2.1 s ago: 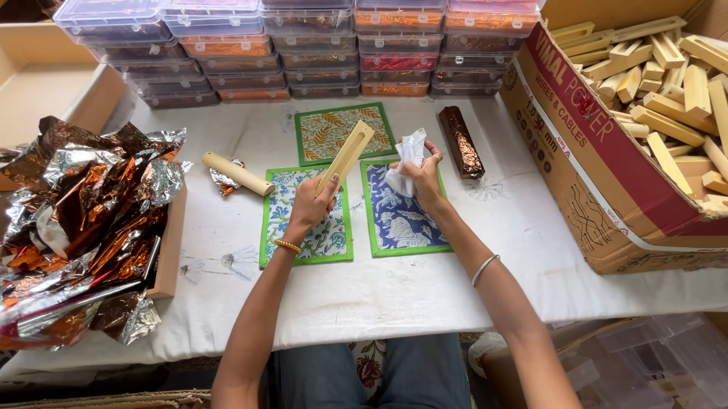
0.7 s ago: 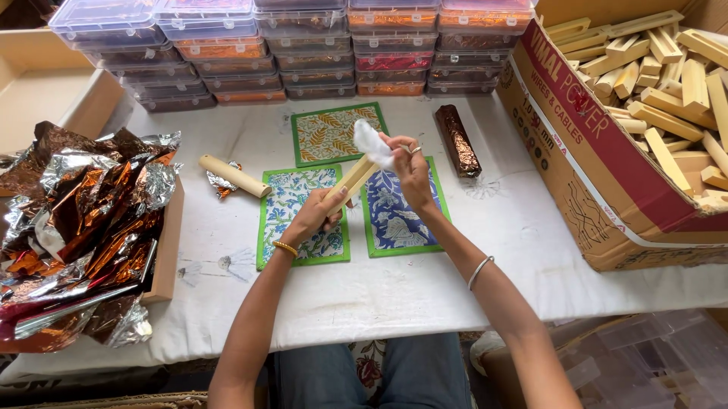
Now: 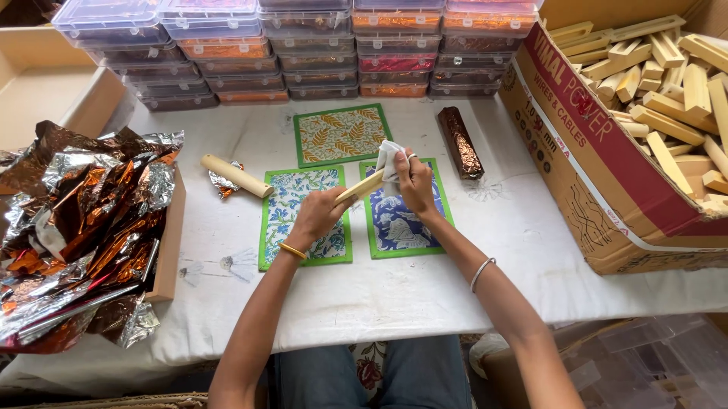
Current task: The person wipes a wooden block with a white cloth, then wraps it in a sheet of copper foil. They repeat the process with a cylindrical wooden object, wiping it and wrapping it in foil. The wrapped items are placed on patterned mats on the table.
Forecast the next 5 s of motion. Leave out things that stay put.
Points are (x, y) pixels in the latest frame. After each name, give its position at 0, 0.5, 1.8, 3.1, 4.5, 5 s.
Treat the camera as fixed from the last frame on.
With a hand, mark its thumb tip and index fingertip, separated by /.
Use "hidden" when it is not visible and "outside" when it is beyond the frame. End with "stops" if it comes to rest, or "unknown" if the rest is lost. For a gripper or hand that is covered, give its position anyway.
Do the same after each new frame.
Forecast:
slotted wooden block: (363, 186) (366, 187) (372, 187) (374, 164) (382, 166) (390, 166)
white cloth: (389, 159) (390, 162) (394, 153) (390, 152) (403, 143) (417, 139)
left hand: (355, 198)/(346, 199) (360, 198)/(346, 195) (370, 197)/(368, 220) (366, 180)/(353, 182) (379, 177)/(370, 184) (381, 183)/(366, 185)
right hand: (400, 153)/(393, 157) (400, 155)/(395, 162) (395, 150)/(382, 148) (394, 136)/(384, 140) (411, 129)/(396, 131) (433, 132)/(404, 128)

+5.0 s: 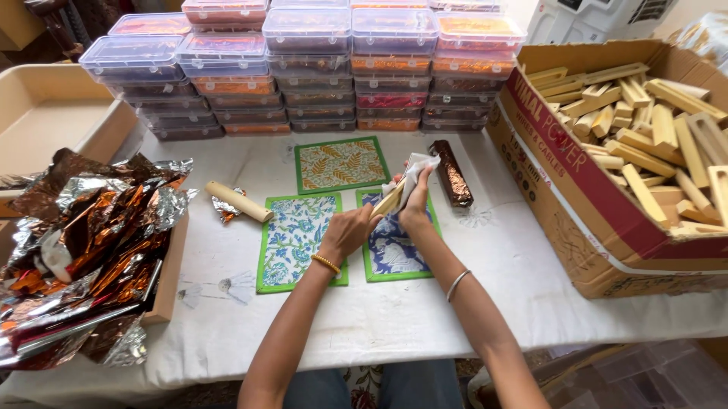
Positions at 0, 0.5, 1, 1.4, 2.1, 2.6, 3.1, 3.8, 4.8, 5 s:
slotted wooden block: (389, 200) (378, 178) (383, 187) (380, 197) (387, 199) (389, 181) (391, 179) (345, 197) (335, 197) (336, 196)
white cloth: (415, 174) (376, 185) (393, 179) (399, 172) (411, 173) (382, 191) (384, 191) (361, 200) (348, 202) (355, 200)
left hand: (381, 216)/(367, 218) (364, 198)/(365, 217) (370, 203)/(368, 216) (373, 205)/(371, 214) (374, 205)/(373, 222) (368, 203)/(371, 219) (375, 212)/(365, 204) (345, 190)/(332, 178) (340, 188)/(333, 194) (329, 182)/(323, 189)
right hand: (430, 168)/(403, 164) (396, 168)/(365, 167) (394, 166)/(379, 174) (400, 161)/(391, 165) (412, 161)/(404, 165) (383, 174)/(381, 178) (384, 174)/(376, 183) (363, 211)/(368, 195) (356, 211)/(356, 194) (360, 209)/(362, 194)

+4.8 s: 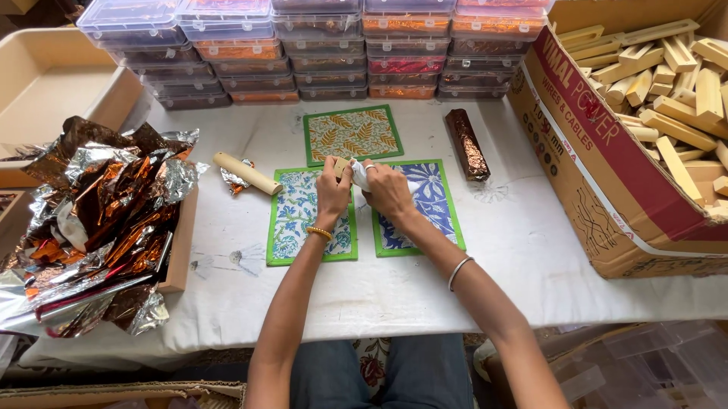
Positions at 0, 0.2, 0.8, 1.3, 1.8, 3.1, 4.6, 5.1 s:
slotted wooden block: (346, 169) (347, 169) (347, 169) (349, 165) (350, 174) (376, 172) (389, 154) (379, 156)
white cloth: (359, 175) (367, 173) (367, 174) (381, 174) (372, 186) (407, 146) (433, 143) (407, 154)
left hand: (351, 160)/(344, 167) (340, 154)/(333, 161) (336, 152)/(334, 157) (326, 157)/(329, 156) (335, 152)/(340, 157) (355, 169)/(358, 183) (265, 166)/(222, 165) (254, 180)/(232, 176)
right hand: (367, 185)/(368, 167) (372, 183)/(374, 167) (361, 188)/(371, 168) (366, 185)/(380, 164) (356, 200)/(361, 191) (414, 144)/(409, 149) (415, 145)/(438, 140) (403, 153)/(414, 151)

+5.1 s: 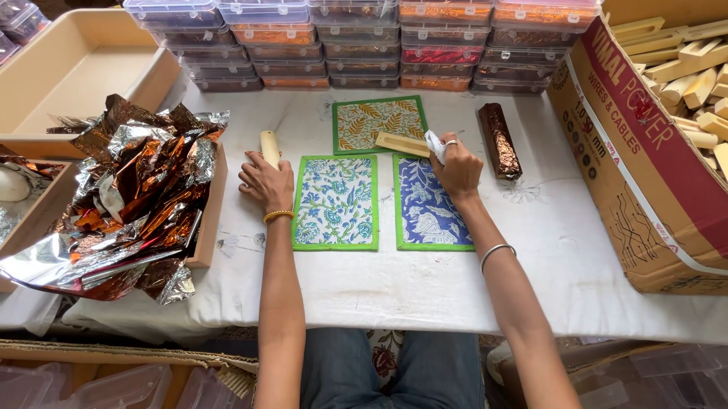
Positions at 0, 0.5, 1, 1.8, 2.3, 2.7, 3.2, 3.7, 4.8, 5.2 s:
slotted wooden block: (409, 145) (403, 147) (360, 139) (273, 138) (268, 165) (285, 165) stops
slotted wooden block: (271, 152) (273, 140) (263, 141) (235, 144) (233, 137) (306, 120) (396, 152) (423, 180) (433, 151) (439, 175)
white cloth: (436, 145) (428, 149) (389, 148) (307, 152) (338, 183) (384, 137) (416, 160) (445, 157) (422, 171) (457, 162)
small crumpled copper foil scrap: (264, 152) (263, 142) (280, 158) (273, 163) (271, 154) stops
left hand: (280, 165)/(259, 159) (279, 160)/(261, 155) (274, 154)/(257, 155) (251, 150)/(232, 157) (252, 146)/(228, 148) (312, 135)/(292, 124) (392, 165)/(390, 150) (418, 205)/(425, 168) (408, 184)/(417, 172) (427, 197)/(430, 176)
right hand: (431, 145)/(443, 143) (421, 151)/(433, 140) (380, 155)/(392, 138) (302, 159)/(305, 142) (295, 180)/(294, 174) (385, 123)/(381, 119) (431, 143)/(411, 148) (455, 135)/(443, 138) (420, 149)/(412, 156) (476, 129)/(457, 143)

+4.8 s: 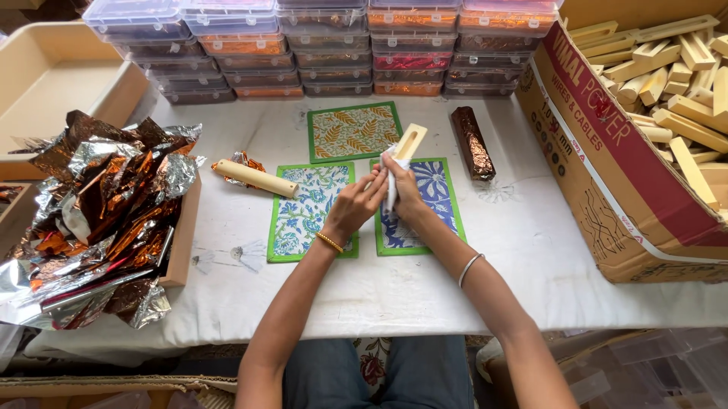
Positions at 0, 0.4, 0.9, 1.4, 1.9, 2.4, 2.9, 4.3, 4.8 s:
slotted wooden block: (399, 157) (407, 180) (409, 166) (407, 178) (394, 155) (403, 172) (403, 174) (405, 155) (389, 138)
white cloth: (392, 176) (425, 166) (409, 166) (428, 165) (392, 174) (428, 155) (431, 157) (388, 185) (380, 170)
left hand: (379, 191)/(386, 178) (397, 203)/(399, 181) (398, 206)/(392, 179) (387, 200)/(393, 190) (382, 194)/(386, 185) (390, 188)/(385, 172) (379, 186)/(382, 182) (375, 199)/(371, 171) (376, 187)/(368, 167)
right hand: (388, 155)/(382, 162) (441, 133)/(424, 147) (405, 145)/(405, 152) (428, 143)/(428, 146) (383, 152)/(382, 158) (444, 131)/(426, 139) (430, 133)/(427, 138) (386, 151)/(384, 160) (381, 161)/(374, 159)

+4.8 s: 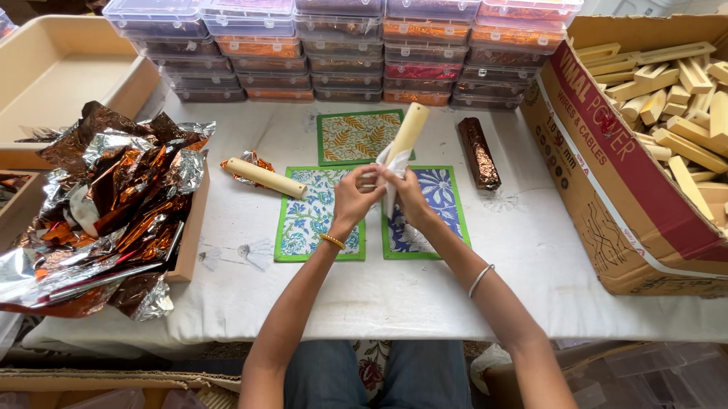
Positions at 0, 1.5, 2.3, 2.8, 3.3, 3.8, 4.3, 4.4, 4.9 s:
slotted wooden block: (402, 142) (418, 185) (418, 181) (408, 160) (425, 186) (375, 141) (366, 175) (364, 176) (374, 182)
white cloth: (391, 173) (448, 149) (444, 158) (397, 179) (449, 156) (390, 176) (392, 191) (391, 190) (403, 170)
left hand: (387, 190)/(379, 169) (398, 210)/(400, 212) (398, 202)/(395, 190) (389, 199)/(391, 192) (401, 205)/(413, 196) (382, 207)/(393, 156) (371, 179)/(382, 164) (373, 180)/(383, 164) (368, 192)/(360, 159)
right hand: (394, 164)/(386, 163) (445, 134)/(440, 138) (431, 145)/(433, 147) (394, 162)/(392, 165) (440, 144)/(439, 150) (375, 180)/(378, 174) (376, 209)/(376, 196) (375, 209)/(375, 198) (386, 172)/(393, 170)

